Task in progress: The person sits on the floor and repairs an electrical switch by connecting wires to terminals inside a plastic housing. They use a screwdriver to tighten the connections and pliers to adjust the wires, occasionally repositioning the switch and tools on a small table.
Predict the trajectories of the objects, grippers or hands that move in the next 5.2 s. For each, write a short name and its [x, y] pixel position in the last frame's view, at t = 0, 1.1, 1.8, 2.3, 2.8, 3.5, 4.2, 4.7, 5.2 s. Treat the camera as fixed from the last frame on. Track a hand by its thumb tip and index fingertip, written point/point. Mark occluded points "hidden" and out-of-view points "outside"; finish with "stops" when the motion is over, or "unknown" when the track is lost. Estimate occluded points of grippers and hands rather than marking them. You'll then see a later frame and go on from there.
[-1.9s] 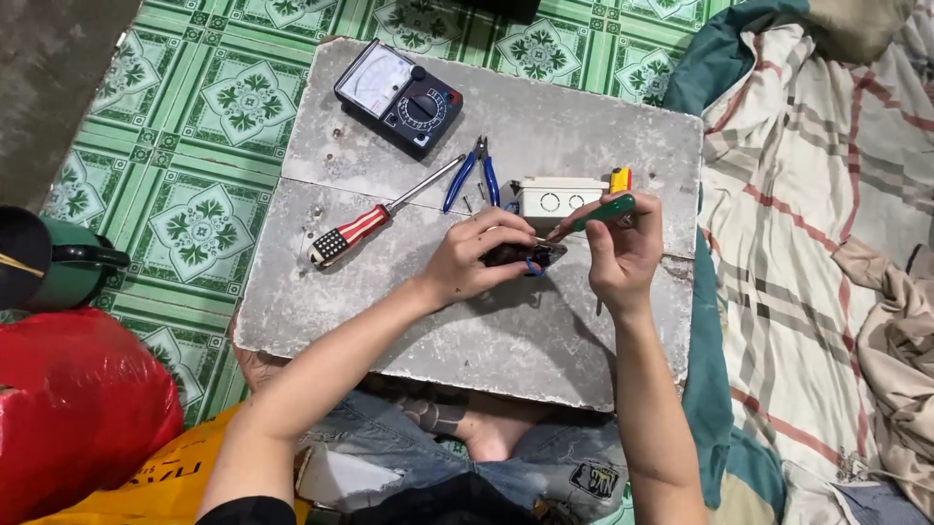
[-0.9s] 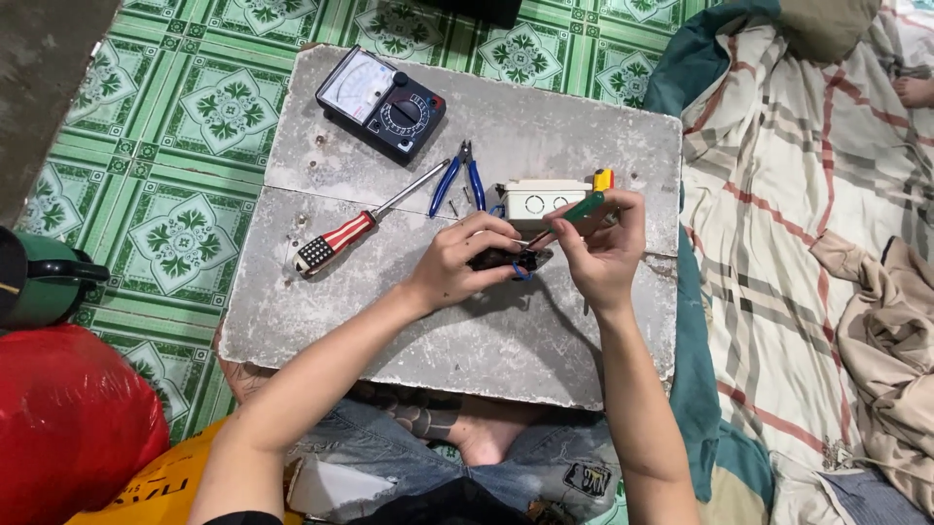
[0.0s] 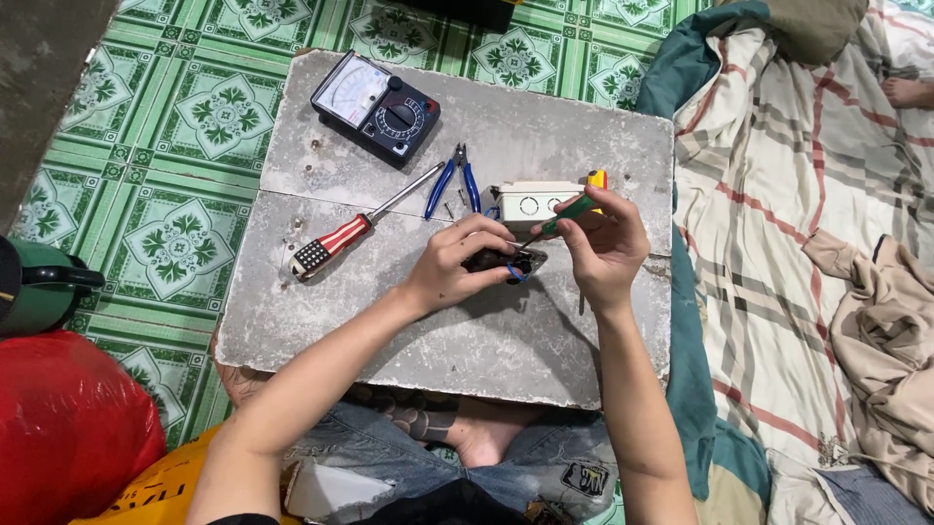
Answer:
small green screwdriver: [565, 217] [596, 201] [531, 265] [567, 261] [562, 232] [577, 217] [552, 221] stops
left hand: [514, 270]/[509, 253] [513, 264]/[511, 251] [504, 254]/[501, 239] [508, 255]/[503, 239] [506, 275]/[502, 258] [513, 270]/[511, 261] stops
right hand: [561, 219]/[588, 184] [599, 203]/[621, 157] [510, 256]/[516, 257] [525, 256]/[531, 260] [530, 218]/[528, 217] [591, 216]/[565, 200] [544, 218]/[543, 201] [536, 226]/[542, 203] [543, 229]/[565, 180]

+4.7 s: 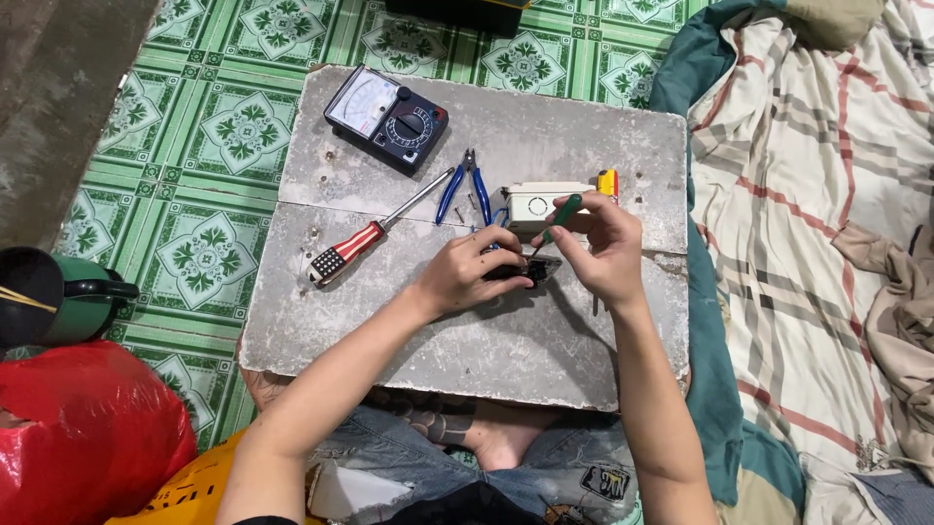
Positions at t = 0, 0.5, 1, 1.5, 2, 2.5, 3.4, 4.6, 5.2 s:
small green screwdriver: [559, 222] [561, 220] [560, 224] [560, 228] [688, 169] [617, 196] [552, 212] [602, 215] [628, 207]
white switch plate with brown and black modules: [521, 268] [522, 271] [523, 271] [522, 272] [529, 287] [523, 296] stops
cream socket faceplate with blue wires: [552, 187] [552, 187] [552, 187] [552, 187] [552, 187] [552, 187] [535, 199] [575, 205] [597, 180]
cream plastic electrical box: [547, 207] [547, 207] [547, 207] [547, 207] [547, 207] [547, 207] [533, 222] [549, 224] [546, 206]
left hand: [527, 275]/[520, 264] [526, 276]/[517, 265] [526, 277]/[518, 265] [527, 276]/[518, 265] [532, 283]/[525, 269] [529, 286]/[517, 273] [530, 224]/[521, 167] [526, 243]/[516, 162] [528, 223]/[514, 168]
right hand: [544, 229]/[548, 206] [551, 233]/[571, 183] [552, 233]/[565, 196] [547, 239]/[560, 204] [685, 179]/[707, 147] [587, 199]/[602, 173] [558, 237]/[557, 192] [558, 232]/[587, 192] [577, 208]/[613, 164]

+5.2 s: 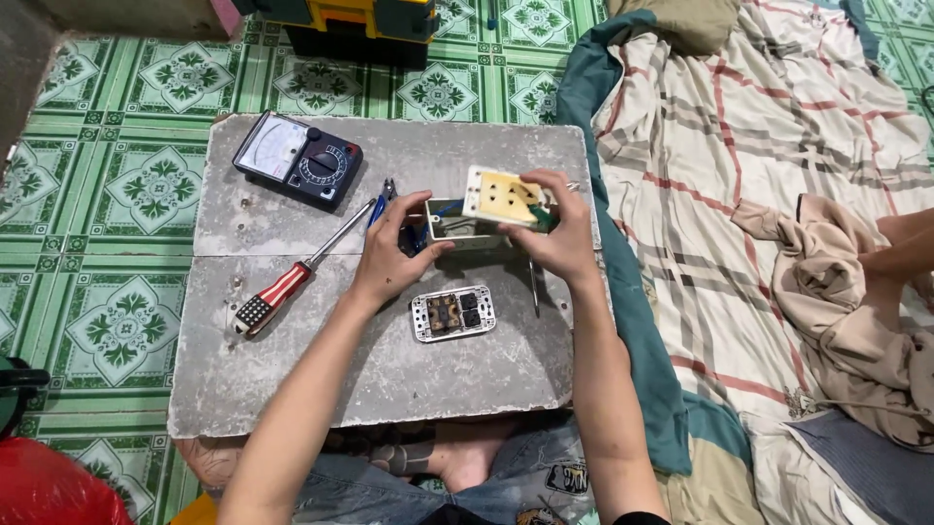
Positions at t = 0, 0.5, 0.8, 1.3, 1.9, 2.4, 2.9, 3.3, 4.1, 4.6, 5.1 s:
small green screwdriver: [540, 217] [586, 198] [551, 204] [536, 209] [518, 214] [512, 199] stops
cream socket faceplate with blue wires: [506, 197] [535, 172] [500, 194] [457, 226] [413, 215] [406, 223] stops
left hand: [452, 244]/[431, 193] [452, 264]/[440, 203] [461, 266]/[444, 201] [449, 245]/[451, 215] [389, 213]/[392, 196] [392, 226]/[389, 206] [396, 227]/[392, 207] [396, 229]/[392, 209] [405, 236]/[394, 212] stops
right hand: [494, 224]/[520, 180] [558, 183]/[565, 185] [531, 191]/[524, 196] [495, 213]/[483, 237] [521, 205]/[506, 196] [513, 196]/[517, 191] stops

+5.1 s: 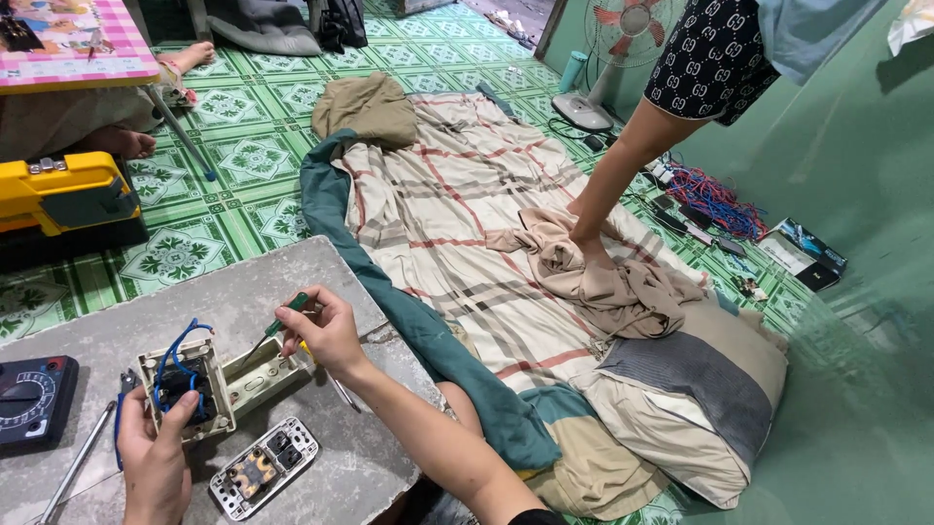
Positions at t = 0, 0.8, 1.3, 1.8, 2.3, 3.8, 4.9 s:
small green screwdriver: [285, 316] [269, 319] [267, 352] [258, 365] [254, 374] [238, 376] [228, 386]
cream socket faceplate with blue wires: [185, 392] [179, 395] [166, 393] [156, 400] [153, 401] [168, 403] [165, 403]
left hand: [187, 401]/[166, 382] [204, 399]/[162, 373] [227, 381]/[156, 368] [214, 381]/[140, 359] [213, 379]/[140, 359] [218, 382]/[160, 362] [216, 388]/[158, 364]
right hand: [281, 316]/[288, 311] [275, 331]/[277, 308] [254, 361]/[268, 345] [243, 373]/[258, 358] [243, 382]/[238, 362] [240, 377]/[229, 384] [250, 375]/[252, 385]

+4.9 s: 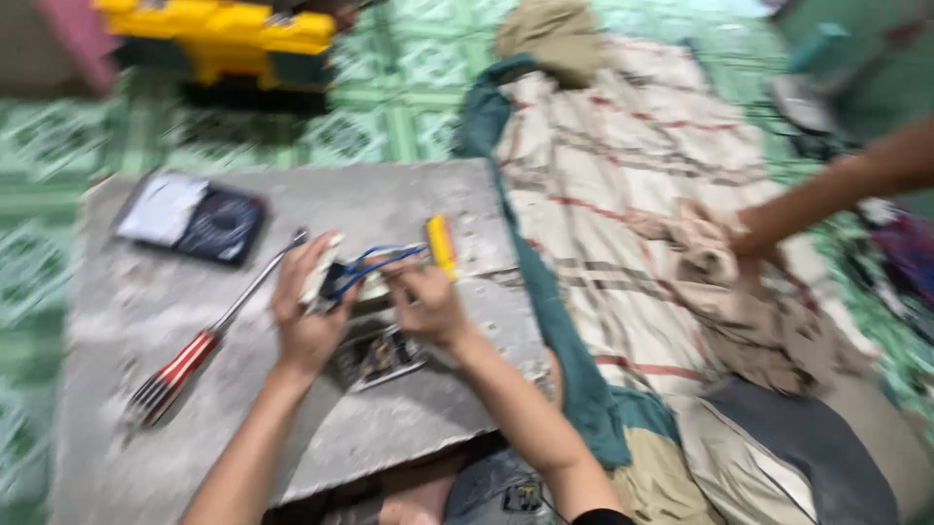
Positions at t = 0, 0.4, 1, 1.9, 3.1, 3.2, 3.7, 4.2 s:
left hand: [368, 277]/[332, 240] [349, 290]/[323, 245] [348, 292]/[324, 243] [345, 290]/[321, 240] [362, 283]/[327, 246] stops
right hand: [391, 275]/[390, 285] [376, 287]/[359, 276] [380, 295]/[363, 282] [379, 289]/[369, 282] [379, 288]/[375, 294] [381, 284]/[370, 290] [378, 272]/[360, 267] [377, 274]/[359, 274]

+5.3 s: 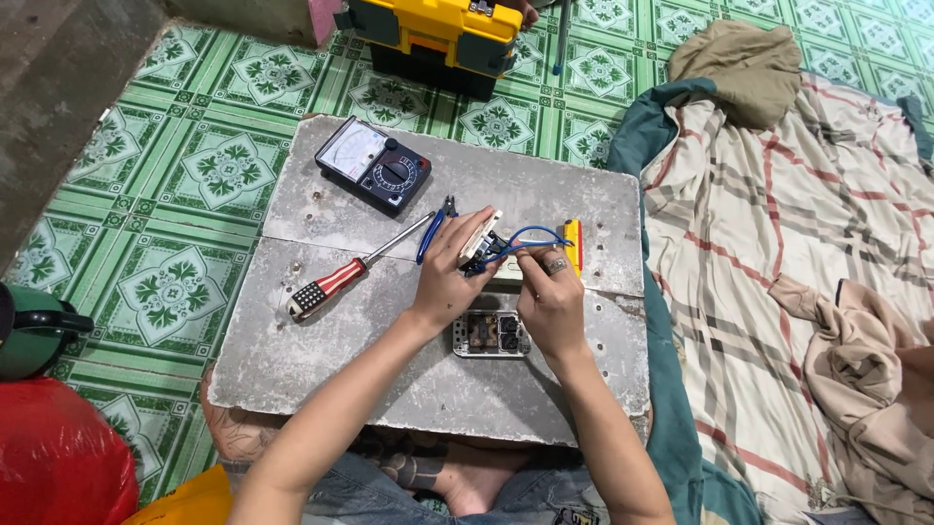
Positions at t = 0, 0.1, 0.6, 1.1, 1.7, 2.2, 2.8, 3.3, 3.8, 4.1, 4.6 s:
left hand: [508, 257]/[495, 209] [505, 255]/[494, 206] [505, 256]/[497, 209] [508, 263]/[505, 215] [506, 262]/[503, 215] [500, 271]/[506, 217] [506, 273]/[508, 219] [501, 268]/[500, 215] stops

